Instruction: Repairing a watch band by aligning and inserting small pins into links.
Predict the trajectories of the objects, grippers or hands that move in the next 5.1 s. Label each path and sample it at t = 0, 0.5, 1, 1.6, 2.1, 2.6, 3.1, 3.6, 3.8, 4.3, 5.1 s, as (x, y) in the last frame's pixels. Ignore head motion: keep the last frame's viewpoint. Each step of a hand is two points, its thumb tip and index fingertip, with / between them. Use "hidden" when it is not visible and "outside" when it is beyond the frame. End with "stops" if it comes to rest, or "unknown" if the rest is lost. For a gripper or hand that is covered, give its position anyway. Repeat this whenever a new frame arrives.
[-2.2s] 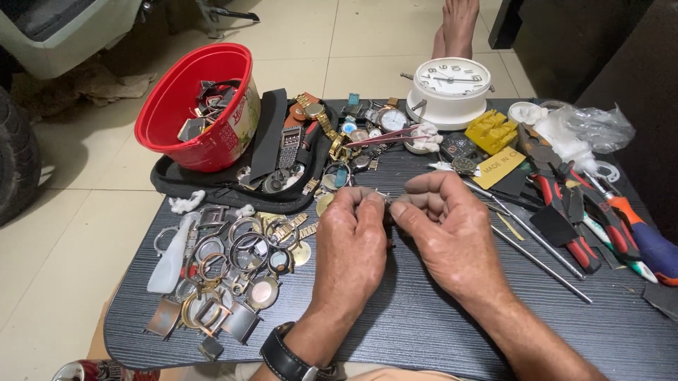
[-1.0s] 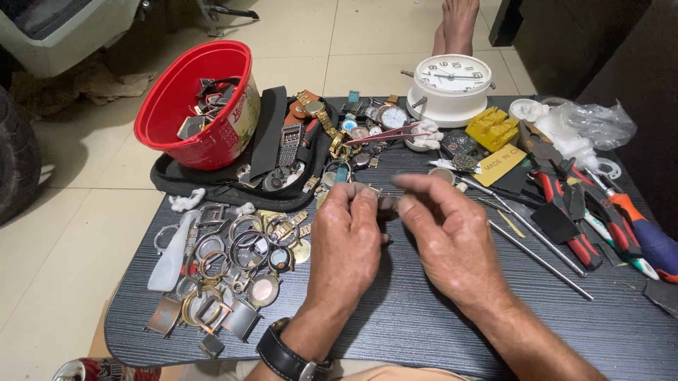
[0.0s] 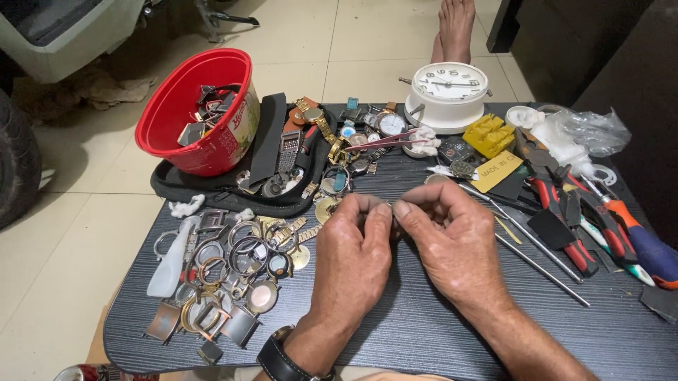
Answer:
silver metal link watch band: (390, 212) (386, 206) (385, 208) (386, 208) (385, 210) (392, 231) (395, 237) stops
small hammer with thin steel handle: (522, 256) (522, 256) (522, 256) (522, 256) (522, 256) (522, 256) (459, 217) (443, 218) (433, 222) (434, 220) (438, 219)
left hand: (385, 213)/(391, 219) (377, 205)/(387, 212) (374, 204)/(383, 205) (373, 201)/(385, 206) (377, 205)/(389, 212) (398, 241)/(411, 230) (399, 240)/(399, 236) (403, 239)/(399, 237) (402, 241)/(397, 240) stops
right hand: (400, 214)/(403, 206) (394, 216)/(396, 208) (398, 217)/(393, 215) (398, 214)/(393, 216) (396, 223)/(389, 219) (409, 230)/(407, 226) (466, 225)/(475, 231) (452, 227)/(454, 225) (444, 231)/(446, 230) (444, 230)/(443, 228) (450, 228)/(448, 225)

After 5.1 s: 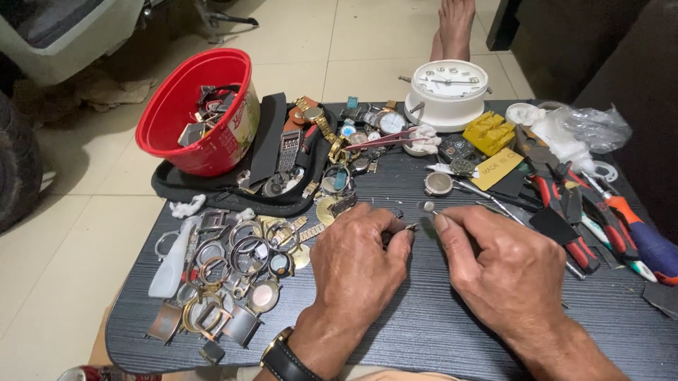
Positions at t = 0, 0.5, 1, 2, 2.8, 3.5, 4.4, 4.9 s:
silver metal link watch band: (397, 233) (400, 228) (399, 208) hidden hidden (408, 221) (422, 221) (455, 222)
small hammer with thin steel handle: (436, 215) (526, 255) stops
short dark metal watch band piece: (342, 203) (342, 203) (342, 203) (344, 201) (331, 195) (328, 193) (345, 202) (345, 202)
left hand: (404, 237)/(396, 240) (411, 230)/(408, 232) (399, 226)/(399, 211) (334, 195)/(347, 197) (324, 192)/(338, 194) (321, 192)/(334, 194) (398, 224)/(399, 211) (420, 178)/(416, 180)
right hand: (449, 224)/(447, 221) (421, 226)/(412, 221) (424, 208)/(423, 189) (400, 222)/(396, 210) (408, 235)/(401, 222) (377, 261)/(380, 228) (442, 208)/(429, 211) (470, 210)/(464, 192)

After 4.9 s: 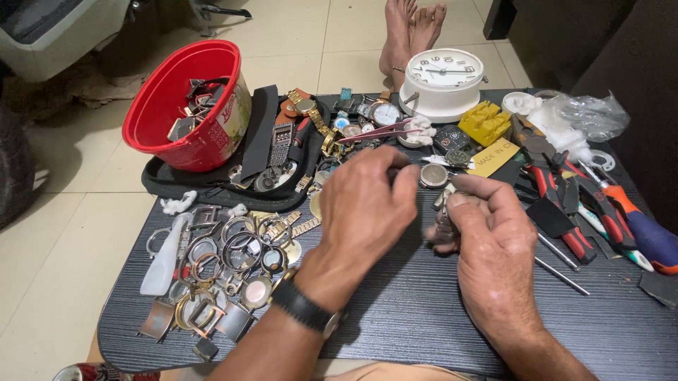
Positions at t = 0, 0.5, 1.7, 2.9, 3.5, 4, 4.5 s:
silver metal link watch band: (444, 215) (455, 205) (445, 209) (416, 225) (416, 226) (417, 231) (412, 223)
round silver watch case: (433, 175) (439, 171) (385, 224) (392, 238) (397, 241) (402, 250) hidden
left hand: (407, 171)/(404, 173) (437, 176)/(420, 174) (388, 221)/(393, 195) (389, 217)/(401, 217) (398, 222)/(401, 216) (407, 236)/(401, 217) (403, 230)/(391, 209)
right hand: (458, 203)/(453, 184) (462, 200)/(452, 186) (458, 203)/(443, 179) (429, 216)/(422, 174) (426, 216)/(416, 173) (425, 223)/(414, 178) (424, 210)/(413, 176)

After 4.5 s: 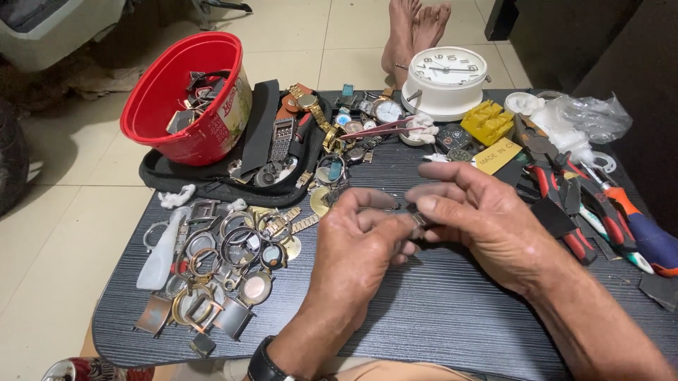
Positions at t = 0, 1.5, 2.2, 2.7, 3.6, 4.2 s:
silver metal link watch band: (417, 219) (389, 191) (393, 188) (390, 185) (388, 198) (395, 202)
left hand: (409, 225)/(396, 204) (388, 197)/(385, 173) (391, 199)/(391, 182) (387, 196)/(384, 178) (379, 206)/(386, 193) (388, 214)/(391, 199)
right hand: (429, 206)/(419, 172) (392, 223)/(387, 219) (395, 223)/(389, 217) (388, 232)/(384, 211) (414, 212)/(425, 181) (414, 211)/(444, 175)

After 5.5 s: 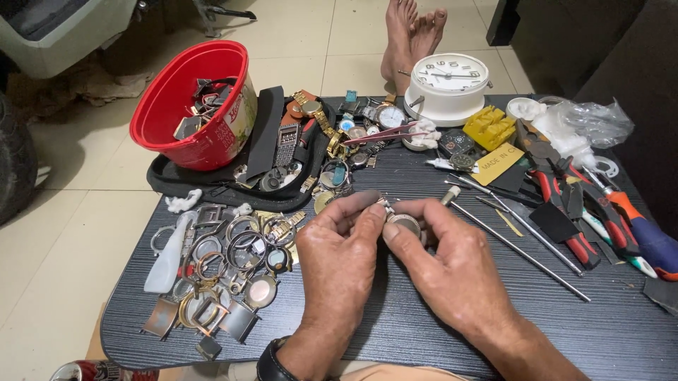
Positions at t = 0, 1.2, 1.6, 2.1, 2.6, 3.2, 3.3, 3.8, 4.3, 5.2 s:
silver metal link watch band: (383, 205) (400, 204) (401, 204) (397, 205) (397, 205) (402, 204) (403, 204) (401, 205) (402, 203) (397, 215)
round silver watch case: (404, 228) (414, 232) (415, 232) (412, 237) (417, 239) (417, 237) (419, 238) (417, 241) (415, 239) (440, 252)
left hand: (379, 215)/(379, 200) (395, 218)/(394, 199) (394, 219)/(395, 202) (392, 219)/(394, 206) (397, 222)/(385, 203) (398, 224)/(399, 218) (398, 222)/(401, 223) (397, 223)/(400, 222) (395, 214)/(401, 218) (413, 222)/(412, 208)
right hand: (392, 234)/(392, 217) (411, 218)/(409, 208) (413, 217)/(405, 210) (411, 224)/(401, 211) (415, 213)/(401, 219) (416, 213)/(405, 212) (418, 213)/(405, 216) (416, 216)/(404, 218) (416, 216)/(405, 215) (428, 220)/(412, 224)

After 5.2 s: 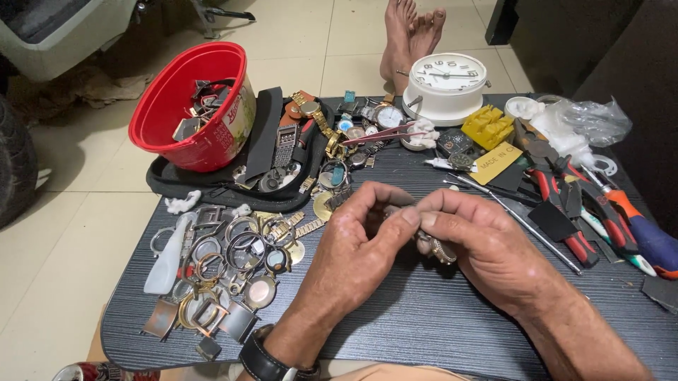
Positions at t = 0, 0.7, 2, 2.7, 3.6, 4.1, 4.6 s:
silver metal link watch band: (397, 213) (378, 203) (382, 206) (373, 200) (398, 212) (398, 216) (399, 218)
round silver watch case: (440, 250) (419, 241) (412, 240) (405, 239) (415, 237) (418, 241) (420, 242)
left hand: (413, 220)/(411, 206) (399, 214)/(374, 186) (407, 226)/(391, 192) (393, 221)/(377, 185) (388, 215)/(402, 195) (389, 214)/(405, 196) (389, 216)/(406, 200)
right hand: (428, 218)/(412, 222) (416, 215)/(410, 204) (406, 222)/(428, 188) (409, 221)/(402, 232) (420, 221)/(410, 229) (422, 224)/(411, 234) (420, 224)/(412, 237)

